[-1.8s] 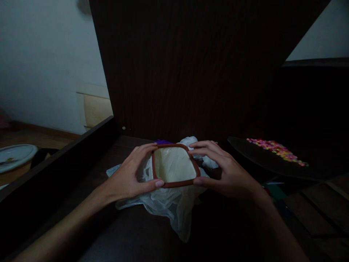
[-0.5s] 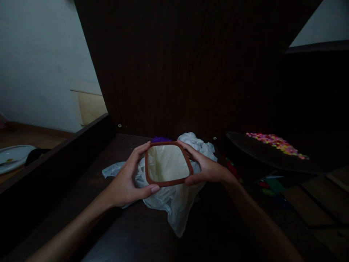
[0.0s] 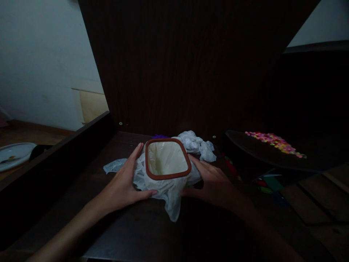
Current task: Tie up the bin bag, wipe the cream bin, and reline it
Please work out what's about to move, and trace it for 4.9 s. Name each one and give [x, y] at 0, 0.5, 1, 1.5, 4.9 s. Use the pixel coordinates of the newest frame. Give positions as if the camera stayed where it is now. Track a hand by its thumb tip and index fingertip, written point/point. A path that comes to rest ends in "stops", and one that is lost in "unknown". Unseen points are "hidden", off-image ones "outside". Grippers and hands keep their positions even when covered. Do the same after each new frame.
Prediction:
white plastic bin liner: [164, 182] [165, 174] [163, 173] [165, 174] [166, 182]
left hand: [153, 190]/[142, 144] [130, 171]/[139, 165] [118, 169]/[125, 162] [120, 163]/[127, 158] [159, 200]/[159, 155]
right hand: [181, 191]/[183, 158] [201, 169]/[198, 171] [192, 178]/[194, 167] [198, 176]/[193, 165] unknown

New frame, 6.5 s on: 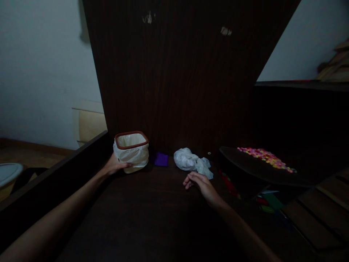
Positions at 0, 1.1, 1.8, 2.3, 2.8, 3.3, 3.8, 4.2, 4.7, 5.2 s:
left hand: [133, 164]/[131, 143] [132, 172]/[127, 144] [133, 170]/[131, 144] [127, 174]/[120, 155] [144, 217]/[148, 193] [159, 203]/[163, 183] [157, 204]/[163, 185] stops
right hand: [187, 173]/[185, 182] [154, 168]/[152, 162] [152, 170]/[154, 162] [165, 187]/[161, 176] [174, 204]/[171, 186] [174, 201]/[171, 186] [176, 200]/[170, 188] [173, 202]/[169, 187] stops

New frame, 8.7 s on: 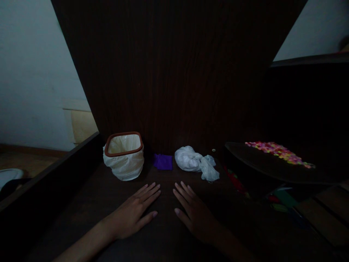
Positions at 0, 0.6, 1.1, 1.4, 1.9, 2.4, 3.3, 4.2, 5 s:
cream plastic bin: [124, 156] [124, 156] [124, 156] [124, 156] [124, 156] [126, 158] [151, 192] [154, 200] [154, 202]
brown bin rim ring: [124, 144] [124, 144] [124, 144] [124, 144] [124, 144] [125, 144] [151, 174] [154, 182] [154, 186]
white plastic bin liner: [124, 162] [124, 162] [124, 162] [124, 162] [124, 162] [127, 164] [150, 203] [154, 214] [156, 213]
left hand: [155, 214]/[164, 192] [156, 214]/[164, 192] [155, 214]/[164, 192] [155, 211]/[164, 194] [119, 163]/[120, 150] [117, 161]/[116, 151] [134, 195]/[136, 193] [139, 204]/[139, 192] [158, 220]/[150, 174]
right hand: [175, 210]/[171, 191] [176, 211]/[171, 191] [175, 210]/[171, 191] [178, 204]/[174, 191] [180, 206]/[174, 193] [180, 206]/[174, 193] [164, 208]/[172, 149] [158, 216]/[157, 154] [159, 220]/[157, 163]

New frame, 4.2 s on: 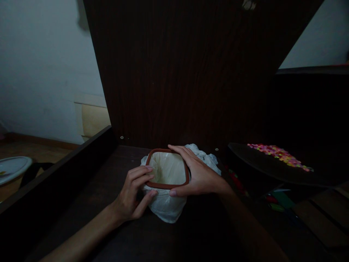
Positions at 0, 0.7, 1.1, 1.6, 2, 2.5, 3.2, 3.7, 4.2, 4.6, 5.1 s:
cream plastic bin: [167, 183] [167, 186] [166, 188] [168, 190] [167, 193] [167, 196] [157, 189] stops
brown bin rim ring: [167, 169] [167, 172] [166, 174] [170, 173] [170, 171] [223, 184] [216, 214] [215, 219] stops
white plastic bin liner: [166, 194] [167, 195] [167, 199] [168, 199] [167, 199] [168, 199] [161, 194] [168, 184] [170, 181] [180, 179] [179, 158]
left hand: [152, 188]/[153, 176] [167, 202]/[160, 164] unknown
right hand: [169, 197]/[168, 147] [169, 202]/[167, 154] [169, 205]/[168, 159] [171, 200]/[171, 158] [172, 201]/[174, 156] [223, 209]/[218, 165] [218, 246]/[208, 195] [213, 237]/[204, 189] [192, 191]/[189, 190] [208, 168]/[206, 168] [191, 155]/[180, 153]

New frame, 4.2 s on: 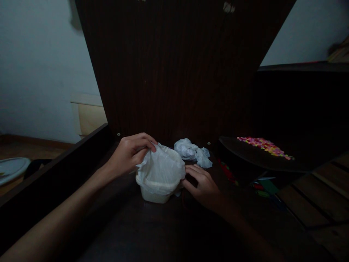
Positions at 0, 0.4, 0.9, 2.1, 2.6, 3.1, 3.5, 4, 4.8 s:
white plastic bin liner: [160, 169] [168, 165] [162, 143] [183, 142] [190, 143] [189, 134] [191, 139] [196, 150] [148, 149]
left hand: [148, 146]/[155, 154] [154, 146]/[162, 147] [158, 137]/[170, 120] [180, 151]/[199, 137] [189, 159]/[201, 137] [186, 152]/[203, 132] [189, 150]/[205, 129] [212, 176]/[204, 156] [126, 130]/[123, 145]
right hand: [182, 178]/[179, 178] [194, 156]/[193, 157] [173, 142]/[164, 140] unknown

